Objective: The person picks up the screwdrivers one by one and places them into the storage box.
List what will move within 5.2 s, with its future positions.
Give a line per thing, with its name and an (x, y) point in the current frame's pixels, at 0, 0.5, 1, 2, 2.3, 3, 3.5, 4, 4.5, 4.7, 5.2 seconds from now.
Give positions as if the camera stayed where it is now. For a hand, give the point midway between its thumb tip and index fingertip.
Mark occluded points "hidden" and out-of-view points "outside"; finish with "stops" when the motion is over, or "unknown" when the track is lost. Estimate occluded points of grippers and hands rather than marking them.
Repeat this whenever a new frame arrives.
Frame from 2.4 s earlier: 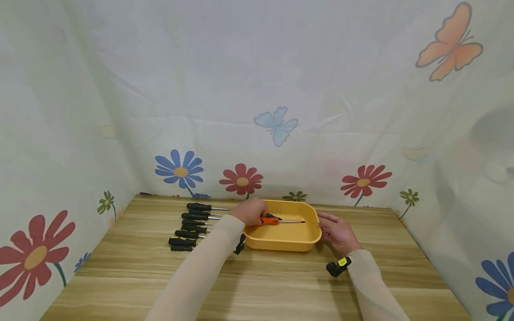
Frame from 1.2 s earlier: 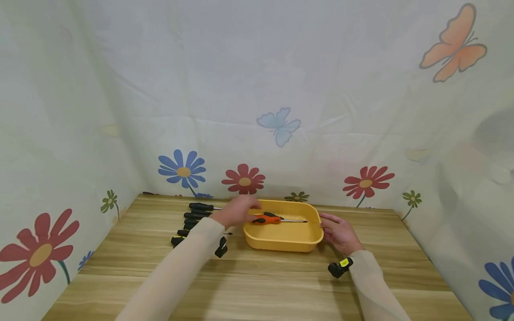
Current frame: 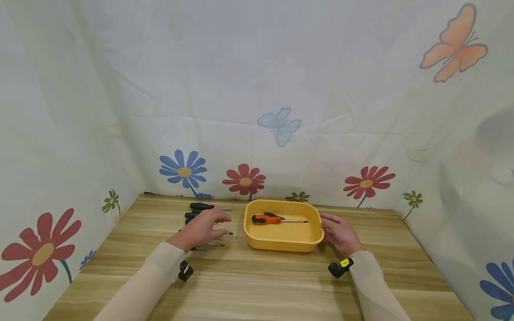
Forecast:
small dark-handled screwdriver: (198, 248) (198, 248) (198, 248) (198, 248) (190, 247) (191, 247) (191, 247) (191, 249) (195, 244) (197, 239) (202, 228)
left hand: (226, 224) (211, 229) (192, 237) (176, 244) (177, 245) (179, 247) (182, 249) (183, 250) (186, 245) (188, 241) (193, 228)

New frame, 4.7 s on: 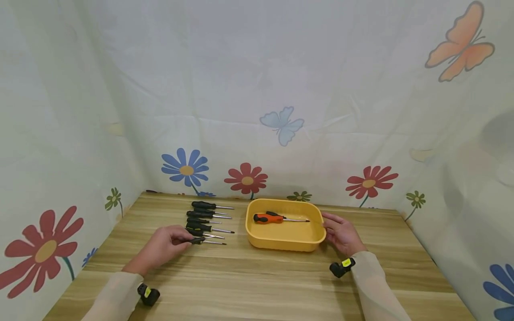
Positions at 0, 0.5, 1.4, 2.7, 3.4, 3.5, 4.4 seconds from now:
small dark-handled screwdriver: (199, 238) (204, 227) (224, 212) (262, 204) (274, 204) (275, 205) (276, 212)
left hand: (190, 239) (195, 226) (215, 210) (252, 201) (265, 201) (266, 202) (268, 208)

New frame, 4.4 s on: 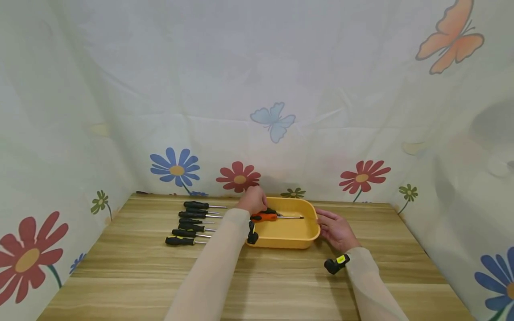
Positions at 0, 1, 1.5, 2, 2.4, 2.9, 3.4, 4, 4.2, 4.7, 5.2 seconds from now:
left hand: (262, 207) (261, 210) (257, 207) (253, 207) (247, 204) (238, 207) (220, 212) (196, 224) (189, 228) (175, 234) (171, 237)

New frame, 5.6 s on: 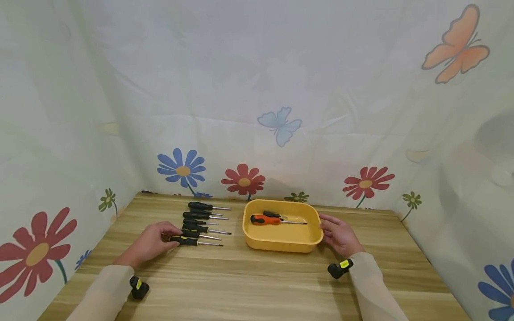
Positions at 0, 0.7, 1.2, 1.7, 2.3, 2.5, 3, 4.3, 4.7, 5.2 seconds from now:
long black and yellow screwdriver: (195, 242) (195, 242) (194, 243) (198, 237) (207, 226) (211, 223) (219, 218) (238, 214) (244, 211) (256, 210)
left hand: (179, 237) (181, 240) (181, 241) (184, 236) (192, 226) (195, 223) (202, 219) (220, 211) (226, 209) (239, 207)

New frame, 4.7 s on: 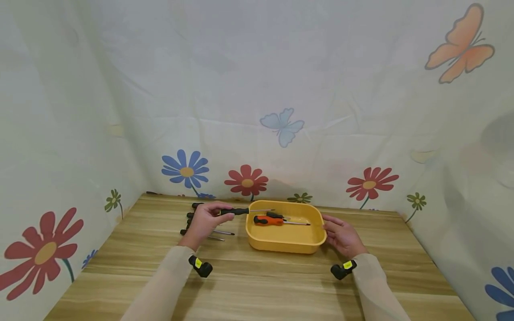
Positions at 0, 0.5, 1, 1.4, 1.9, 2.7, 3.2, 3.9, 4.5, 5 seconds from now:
long black and yellow screwdriver: (246, 210) (258, 210) (267, 212) (274, 215) (281, 218) (281, 222) (280, 227) stops
left hand: (230, 209) (242, 207) (252, 208) (260, 211) (266, 214) (269, 221) (267, 225) (267, 224) (264, 221) (260, 217)

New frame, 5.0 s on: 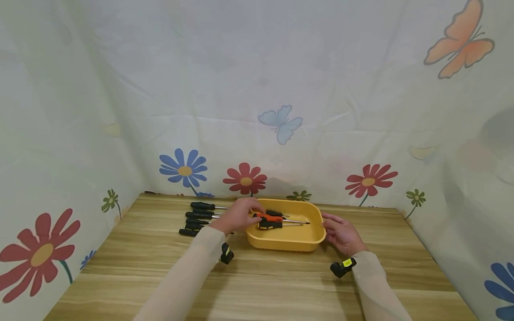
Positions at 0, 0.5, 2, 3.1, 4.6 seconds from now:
medium black and yellow screwdriver: (192, 233) (192, 233) (192, 233) (199, 234) (203, 230)
left hand: (259, 215) (246, 212) (195, 229) (187, 234) (192, 229)

